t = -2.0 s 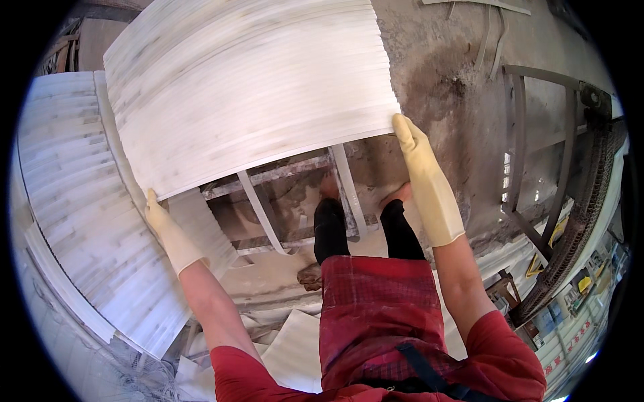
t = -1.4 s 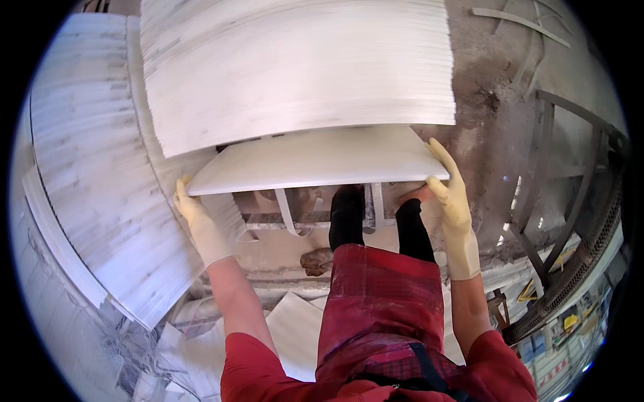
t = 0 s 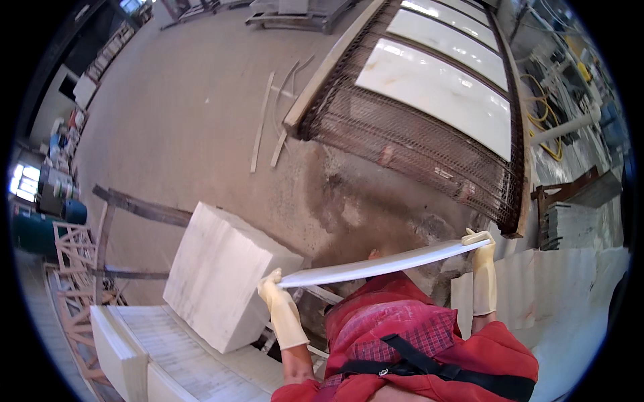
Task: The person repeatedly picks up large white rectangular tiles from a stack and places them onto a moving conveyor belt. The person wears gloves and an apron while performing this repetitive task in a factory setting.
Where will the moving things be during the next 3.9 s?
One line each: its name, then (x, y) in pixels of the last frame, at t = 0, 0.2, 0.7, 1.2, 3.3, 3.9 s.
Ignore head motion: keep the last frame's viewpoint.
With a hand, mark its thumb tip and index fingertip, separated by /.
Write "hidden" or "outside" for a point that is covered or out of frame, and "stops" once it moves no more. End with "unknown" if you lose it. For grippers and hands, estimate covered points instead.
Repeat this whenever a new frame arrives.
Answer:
large white rectangular tile: (382, 265) (404, 244) (428, 182) (435, 165) (424, 171) (419, 163)
left hand: (277, 277)/(271, 274) (282, 227)/(274, 223) (325, 131)/(315, 126) (347, 94)/(333, 97) (315, 161)/(322, 162) (322, 161)/(326, 164)
right hand: (476, 231)/(473, 239) (488, 232)/(488, 238) (508, 210)/(508, 200) (505, 194)/(506, 175) (495, 228)/(479, 233) (495, 223)/(481, 228)

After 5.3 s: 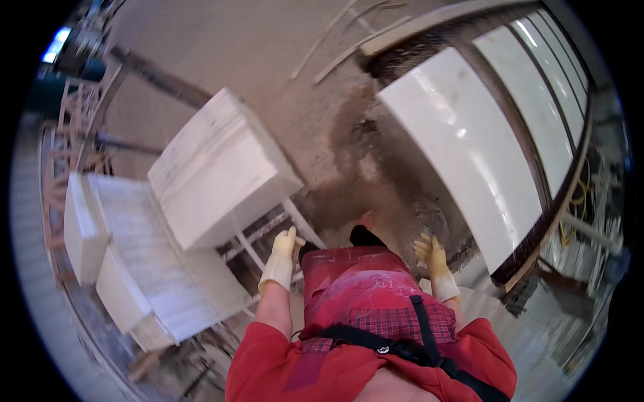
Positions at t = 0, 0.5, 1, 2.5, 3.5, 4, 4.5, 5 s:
left hand: (294, 228)/(299, 242) (270, 256)/(277, 258) (208, 254)/(208, 261) (185, 244)/(184, 247) (184, 244)/(183, 248) (178, 243)/(183, 250) (185, 243)/(190, 246) (185, 243)/(189, 247)
right hand: (435, 235)/(422, 234) (371, 206)/(366, 212) (289, 166)/(297, 164) (287, 164)/(293, 167) (278, 164)/(276, 163) (282, 160)/(278, 165) stops

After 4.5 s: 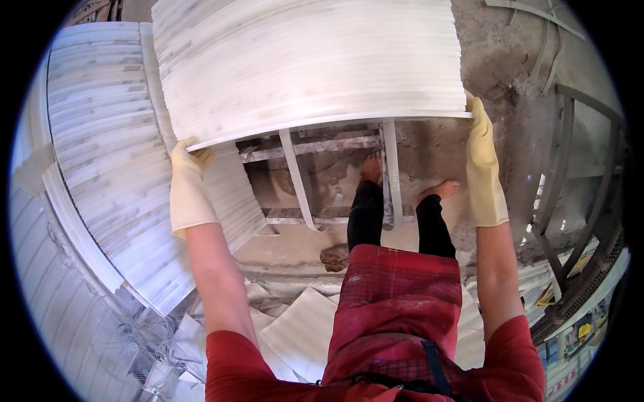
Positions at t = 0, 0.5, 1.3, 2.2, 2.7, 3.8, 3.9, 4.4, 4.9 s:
large white rectangular tile: (327, 121) (326, 121) (336, 148) (399, 234) (474, 314) (582, 318) (585, 315) (588, 306) (570, 251)
left hand: (190, 136)/(198, 140) (189, 136)/(195, 141) (201, 167)/(209, 161) (255, 210)/(260, 208) (283, 219)/(290, 221) unknown
right hand: (483, 100)/(456, 88) (479, 100)/(457, 87) (468, 159)/(463, 138) (522, 249)/(511, 255) (540, 331)/(534, 333) (536, 358)/(542, 355) (538, 357)/(544, 354) (553, 351)/(563, 344) (561, 330)/(558, 327)

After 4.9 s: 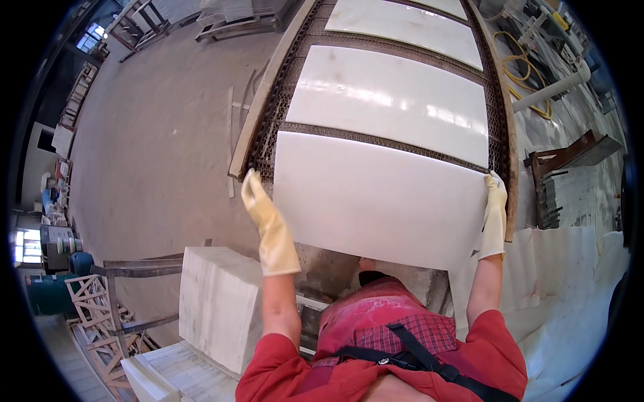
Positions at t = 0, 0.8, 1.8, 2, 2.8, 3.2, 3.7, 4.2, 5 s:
large white rectangular tile: (377, 199) (380, 210) (378, 224) (377, 220) (382, 216) (389, 217) (389, 217) (383, 194) (379, 186)
left hand: (253, 178)/(252, 175) (297, 225)/(306, 224) (289, 229)/(296, 224) (292, 229)/(299, 222) (291, 221)/(301, 214) (286, 223)/(299, 217) (279, 232)/(295, 222) (287, 264)/(300, 260) (275, 322)/(286, 328)
right hand: (486, 175)/(491, 172) (500, 235)/(491, 235) (471, 248)/(470, 250) (471, 244)/(469, 246) (475, 265)/(461, 259) (473, 260)/(464, 254) (475, 257)/(465, 252) (477, 254)/(467, 248) (374, 261)/(368, 263)

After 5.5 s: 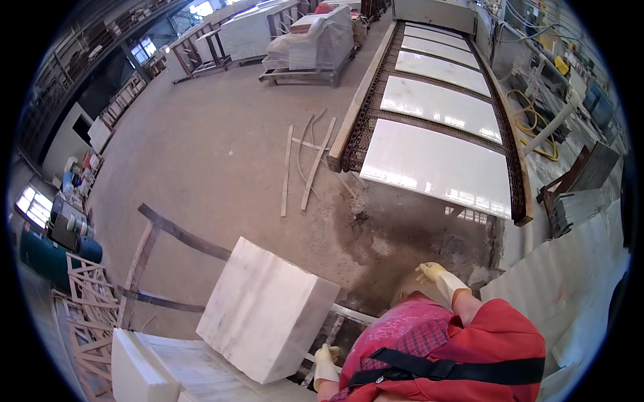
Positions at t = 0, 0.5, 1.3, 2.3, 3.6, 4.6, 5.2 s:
left hand: (325, 344)/(335, 347) (339, 335)/(343, 334) (332, 333)/(336, 332) (337, 353)/(341, 350) (336, 356)/(338, 354) (332, 347)/(335, 345) (334, 352)/(337, 351)
right hand: (420, 265)/(417, 271) (421, 255)/(416, 260) (432, 265)/(427, 271) (412, 277)/(410, 281) (393, 279)/(392, 283) (402, 282)/(400, 287) (397, 284)/(396, 289)

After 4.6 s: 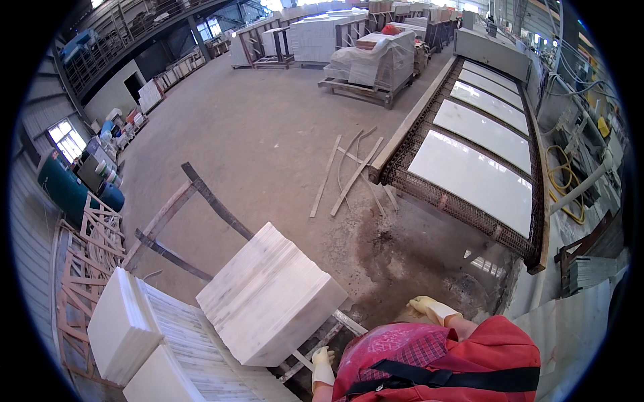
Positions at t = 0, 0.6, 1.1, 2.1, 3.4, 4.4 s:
left hand: (325, 347)/(328, 347) (325, 354)/(328, 353) (325, 356)/(328, 356) (327, 352)/(330, 352) (253, 364)/(255, 374) (239, 361)/(242, 368)
right hand: (410, 301)/(407, 305) (405, 301)/(403, 306) (404, 301)/(402, 305) (405, 300)/(403, 305) (337, 271)/(342, 269) (333, 272)/(335, 274)

